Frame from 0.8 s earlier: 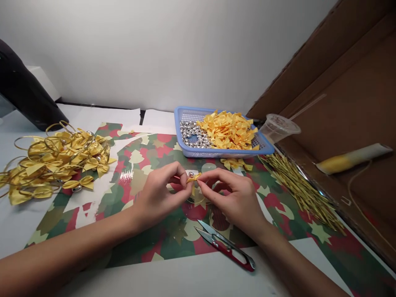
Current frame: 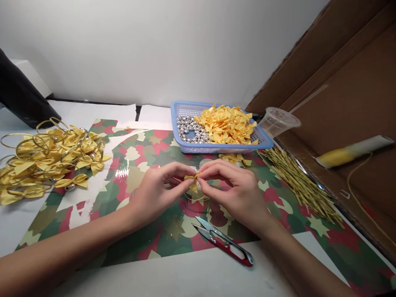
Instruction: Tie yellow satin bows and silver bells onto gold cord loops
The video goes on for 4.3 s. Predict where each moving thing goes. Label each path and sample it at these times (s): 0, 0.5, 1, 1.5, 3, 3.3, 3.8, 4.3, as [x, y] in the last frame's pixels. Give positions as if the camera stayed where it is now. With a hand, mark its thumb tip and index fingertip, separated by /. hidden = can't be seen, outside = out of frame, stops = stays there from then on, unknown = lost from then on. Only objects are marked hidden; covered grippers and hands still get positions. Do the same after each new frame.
yellow satin bow with silver bell and gold cord: [194, 182] [195, 181] [189, 171] [181, 158] [192, 174] stops
left hand: [194, 181]/[197, 175] [196, 179]/[196, 177] [188, 170]/[172, 171] [180, 162]/[161, 163] [190, 176]/[169, 176] [189, 174]/[168, 175] [190, 174]/[170, 175] [192, 173]/[172, 176]
right hand: [202, 180]/[201, 186] [202, 177]/[201, 183] [198, 187]/[194, 176] [233, 163]/[229, 164] [213, 177]/[229, 179] [216, 181]/[233, 187] [216, 182]/[229, 186] [216, 184]/[224, 185]

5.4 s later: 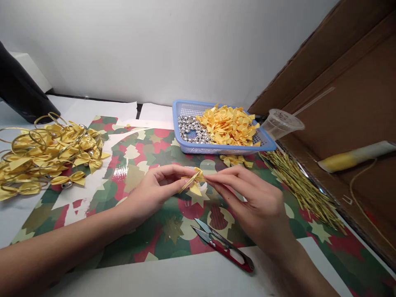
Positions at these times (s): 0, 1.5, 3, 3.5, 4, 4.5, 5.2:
left hand: [195, 180]/[198, 176] [196, 180]/[198, 176] [195, 180]/[199, 175] [196, 183]/[199, 178] [197, 184]/[201, 179] [197, 183]/[197, 174] [194, 183]/[177, 178]
right hand: [217, 181]/[204, 181] [218, 183]/[207, 186] [218, 184]/[208, 185] [217, 184]/[206, 187] [217, 184]/[205, 187] [211, 185]/[203, 185] [207, 183]/[209, 174]

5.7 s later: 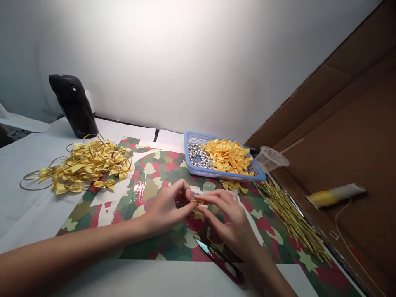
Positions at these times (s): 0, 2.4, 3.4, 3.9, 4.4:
yellow satin bow with silver bell and gold cord: [197, 207] [193, 202] [192, 191] [188, 184] [195, 188]
left hand: [198, 202]/[187, 201] [194, 199]/[180, 197] [190, 190]/[175, 190] [186, 184]/[171, 186] [194, 187]/[179, 187]
right hand: [202, 205]/[197, 201] [250, 216]/[249, 236] [179, 222]/[184, 216] [254, 208]/[252, 211] [261, 194]/[259, 194]

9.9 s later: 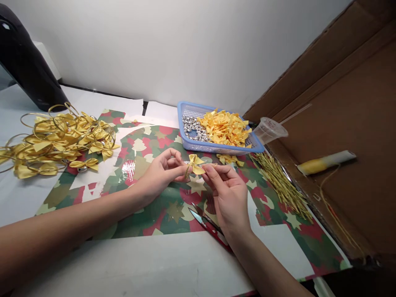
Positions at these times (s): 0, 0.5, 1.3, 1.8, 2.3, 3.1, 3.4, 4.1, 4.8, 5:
right hand: [206, 165]/[210, 169] [205, 167]/[207, 170] [204, 166]/[207, 171] [203, 165]/[207, 169] [205, 171]/[201, 170] [208, 175]/[201, 176] [206, 175]/[200, 178] [208, 176]/[209, 180] stops

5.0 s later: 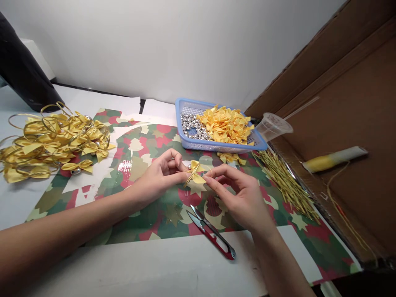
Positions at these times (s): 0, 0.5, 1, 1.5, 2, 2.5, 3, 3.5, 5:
yellow satin bow with silver bell and gold cord: [195, 172] [194, 170] [194, 170] [194, 169] [196, 172] [197, 182] [195, 194] [192, 189] [192, 189]
left hand: [193, 175]/[177, 167] [190, 172]/[173, 166] [190, 173]/[173, 166] [190, 171]/[172, 166] [192, 173]/[174, 167] [195, 182]/[181, 176] [195, 190]/[181, 185] [189, 190]/[176, 183] [187, 191]/[176, 183]
right hand: [205, 177]/[207, 183] [208, 176]/[209, 183] [206, 175]/[208, 182] [205, 173]/[208, 179] [201, 175]/[204, 180] [212, 177]/[202, 166] [194, 187]/[194, 194] [228, 176]/[223, 183] unknown

